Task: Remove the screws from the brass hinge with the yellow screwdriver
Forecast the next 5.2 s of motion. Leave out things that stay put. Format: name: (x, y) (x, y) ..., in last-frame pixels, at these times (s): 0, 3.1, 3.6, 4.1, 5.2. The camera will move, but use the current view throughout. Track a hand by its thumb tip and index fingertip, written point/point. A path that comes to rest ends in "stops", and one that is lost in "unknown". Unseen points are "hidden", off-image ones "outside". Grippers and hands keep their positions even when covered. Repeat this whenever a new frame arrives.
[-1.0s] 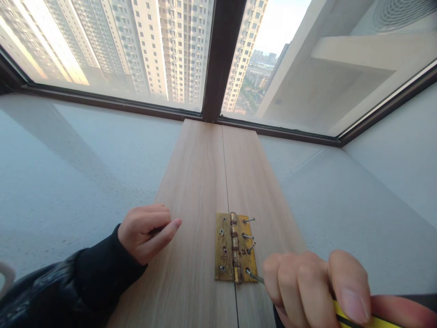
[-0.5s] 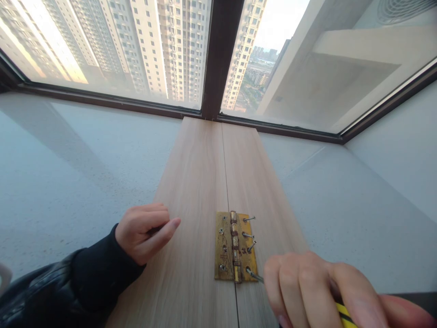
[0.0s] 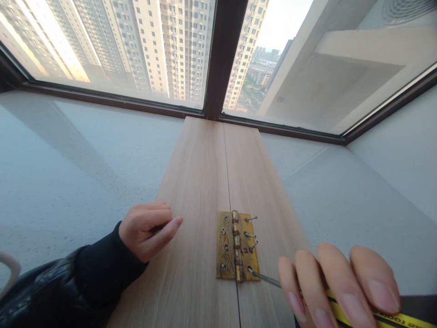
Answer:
yellow and black screwdriver: (352, 310) (319, 317) (309, 319) (321, 316) (339, 310)
right hand: (412, 319)/(384, 321) outside outside outside outside

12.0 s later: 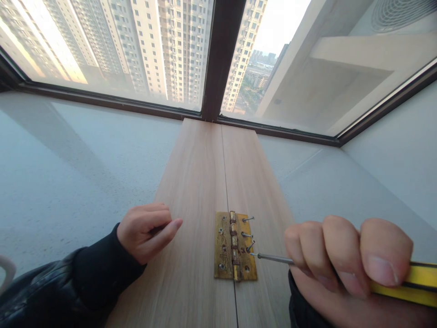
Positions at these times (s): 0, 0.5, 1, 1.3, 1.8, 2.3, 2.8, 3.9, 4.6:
yellow and black screwdriver: hidden (389, 243) (297, 196) (267, 202) (247, 179) (250, 168) (281, 178) (287, 203) (256, 225)
small metal screw: hidden (255, 245) hidden hidden hidden (228, 189) stops
small metal screw: (249, 219) (249, 219) (249, 219) (248, 213) (244, 201) (242, 190) stops
left hand: (175, 221)/(157, 244) (262, 256)/(244, 241) (251, 220)/(244, 222) (235, 192)/(233, 196) (236, 185)/(238, 181) (185, 178)/(181, 184) (173, 171)/(173, 180) (174, 173)/(172, 186) (174, 173)/(172, 186)

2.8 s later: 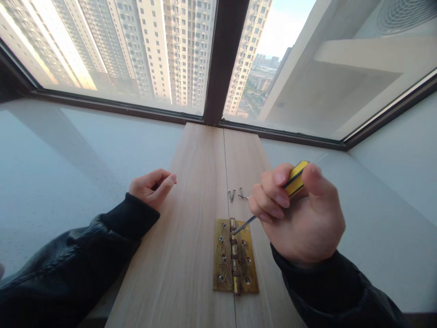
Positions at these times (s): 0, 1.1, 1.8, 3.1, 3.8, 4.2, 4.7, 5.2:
yellow and black screwdriver: (283, 190) (289, 217) (256, 242) (266, 240) (262, 226) (256, 239) (259, 232) (260, 222)
right hand: (311, 161)/(285, 188) (373, 194)/(280, 235) unknown

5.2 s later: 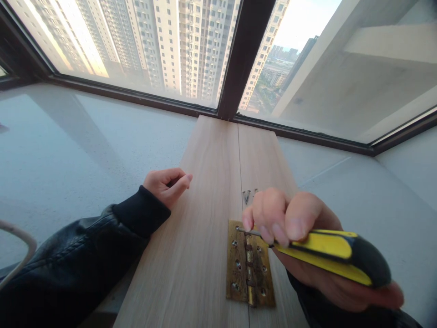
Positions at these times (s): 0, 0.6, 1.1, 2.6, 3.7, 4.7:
yellow and black screwdriver: (321, 250) (326, 250) hidden (327, 238) (323, 229) (319, 198)

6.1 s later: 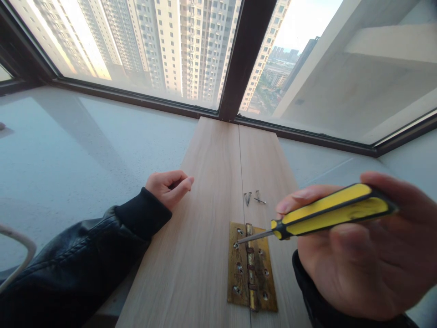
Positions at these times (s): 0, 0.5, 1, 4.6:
yellow and black screwdriver: (321, 214) (307, 226) (308, 243) (313, 218)
small metal screw: (236, 245) (236, 243) (237, 243) (226, 242)
right hand: (340, 216)/(396, 175) (322, 238)/(361, 198) (308, 259)/(319, 209) unknown

